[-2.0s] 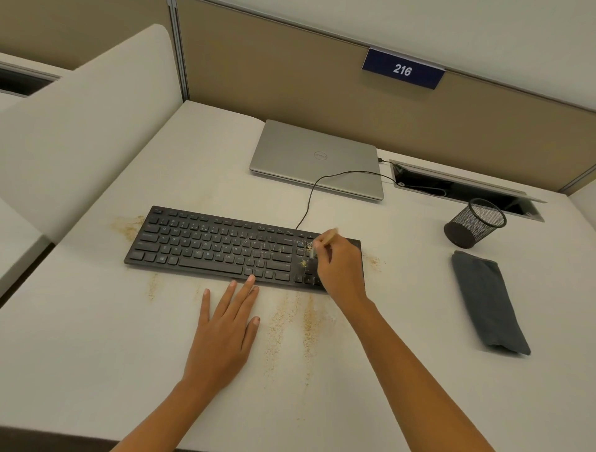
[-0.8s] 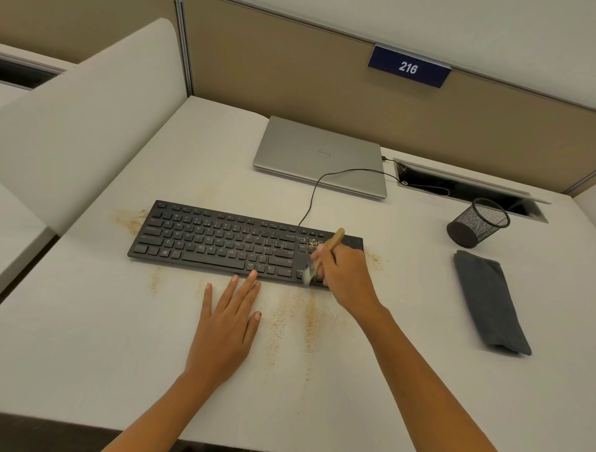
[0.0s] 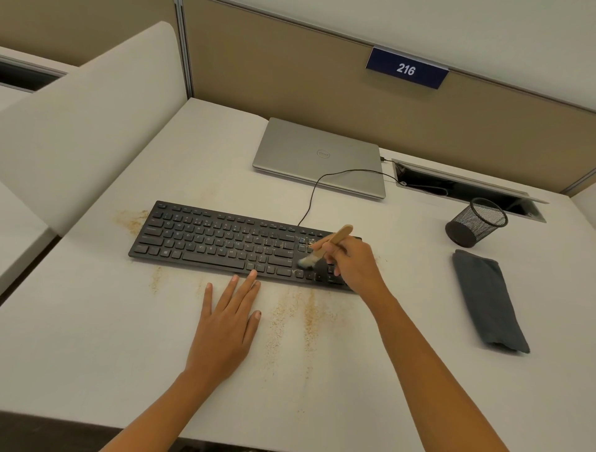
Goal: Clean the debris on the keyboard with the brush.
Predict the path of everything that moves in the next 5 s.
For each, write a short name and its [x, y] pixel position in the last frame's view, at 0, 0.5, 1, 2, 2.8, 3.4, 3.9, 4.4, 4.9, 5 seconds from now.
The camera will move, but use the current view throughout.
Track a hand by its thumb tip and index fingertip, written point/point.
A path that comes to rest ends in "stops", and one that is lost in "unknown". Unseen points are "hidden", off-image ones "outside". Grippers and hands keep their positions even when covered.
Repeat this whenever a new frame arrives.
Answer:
small wooden-handled brush: [325, 247] [322, 252] [316, 258] [323, 225] [337, 217] [323, 221] [349, 218] [343, 225] [336, 222] [340, 219]
right hand: [329, 245]/[315, 248] [326, 244]/[311, 249] [320, 246]/[308, 258] [325, 217]/[318, 225] [338, 212]/[333, 222] [324, 216]/[317, 222] [352, 214]/[343, 217] [345, 221]/[339, 227] [341, 216]/[334, 222] [343, 212]/[338, 225]

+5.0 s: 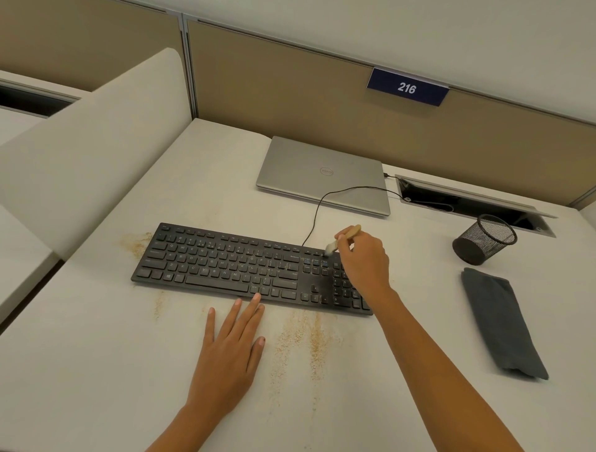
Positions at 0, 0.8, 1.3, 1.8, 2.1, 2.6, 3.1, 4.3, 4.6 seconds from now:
small wooden-handled brush: [343, 240] [331, 245] [329, 238] [329, 240] [325, 248] [320, 236] [322, 241] [316, 265] [318, 266]
right hand: [346, 233]/[341, 245] [332, 238]/[325, 250] [332, 237]/[323, 235] [331, 235]/[325, 249] [327, 235]/[321, 249] [319, 231]/[309, 240] [321, 236]/[312, 241] [311, 260]/[307, 266] [316, 263]/[313, 270]

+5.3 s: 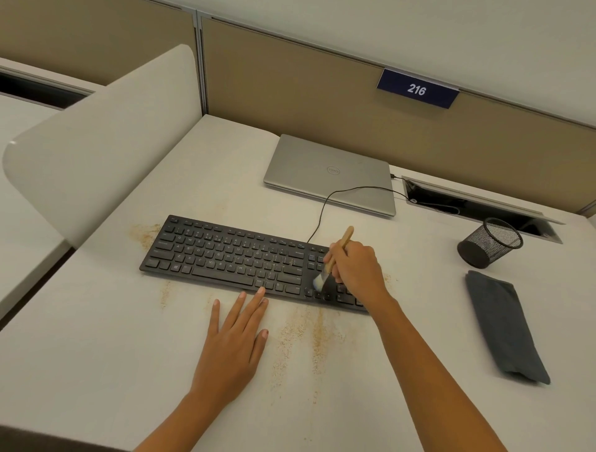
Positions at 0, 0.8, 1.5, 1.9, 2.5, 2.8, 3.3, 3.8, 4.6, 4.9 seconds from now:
small wooden-handled brush: [333, 258] [324, 250] [350, 265] [352, 269] [376, 261] [360, 263] [373, 254] [371, 251] [360, 261] [374, 259]
right hand: [339, 239]/[331, 257] [324, 245]/[316, 251] [351, 252]/[344, 269] [354, 256]/[351, 280] [381, 255]/[367, 264] [367, 257]/[353, 261] [376, 250]/[362, 254] [368, 244]/[357, 256] [359, 255]/[349, 266] [374, 254]/[363, 259]

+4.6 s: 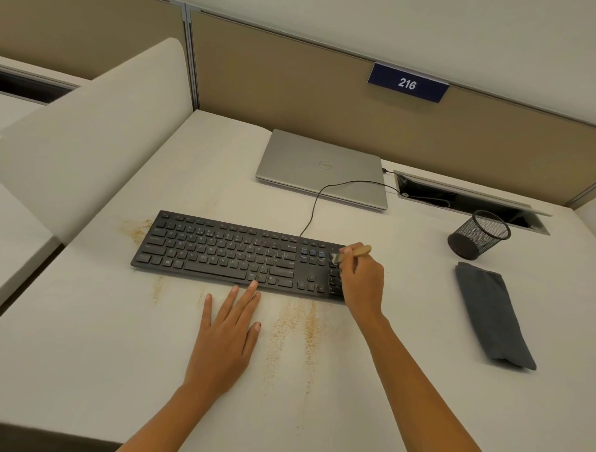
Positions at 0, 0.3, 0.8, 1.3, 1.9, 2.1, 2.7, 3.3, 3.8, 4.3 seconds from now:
small wooden-handled brush: [351, 253] [365, 250] [361, 248] [341, 249] [345, 244] [334, 254] [347, 243] [346, 250] [347, 254] [356, 232]
right hand: [350, 247]/[340, 258] [365, 246]/[354, 251] [358, 243]/[348, 247] [342, 243]/[332, 246] [342, 243]/[335, 242] [332, 253]/[323, 252] [345, 240]/[336, 237] [344, 240]/[346, 260] [348, 234]/[342, 251] [354, 227]/[344, 228]

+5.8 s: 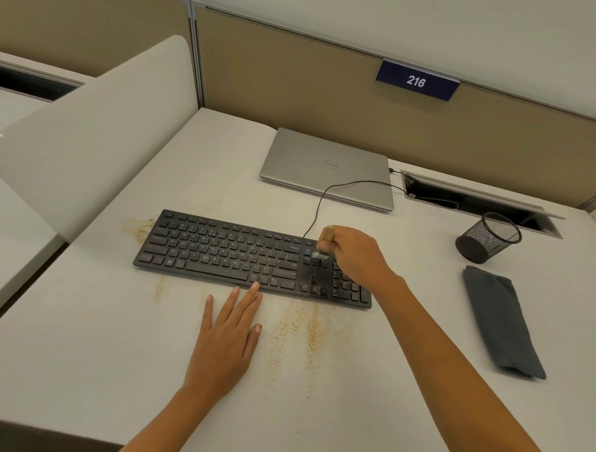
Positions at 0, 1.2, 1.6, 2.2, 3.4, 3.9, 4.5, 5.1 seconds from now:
small wooden-handled brush: [324, 244] [334, 265] [350, 270] [350, 268] [342, 272] [331, 271] [335, 263] [327, 260]
right hand: [326, 238]/[321, 245] [340, 250]/[331, 264] [352, 263]/[339, 276] [349, 256]/[337, 268] [340, 265]/[327, 271] [332, 266]/[319, 270] [330, 260]/[325, 272] [329, 255]/[320, 266]

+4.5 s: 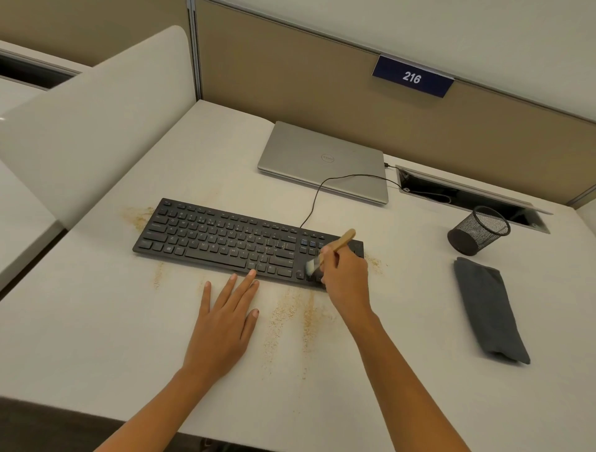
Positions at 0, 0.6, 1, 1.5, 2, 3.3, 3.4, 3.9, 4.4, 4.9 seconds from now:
small wooden-handled brush: [331, 251] [322, 249] [320, 252] [324, 247] [317, 269] [324, 262] [337, 256] [349, 281] [337, 296] [337, 262]
right hand: [326, 248]/[320, 260] [325, 244]/[316, 255] [323, 245]/[314, 256] [317, 246]/[309, 257] [314, 266]/[305, 276] [328, 251]/[321, 261] [337, 250]/[328, 257] [343, 278]/[329, 285] [332, 293]/[322, 295] [330, 258]/[319, 265]

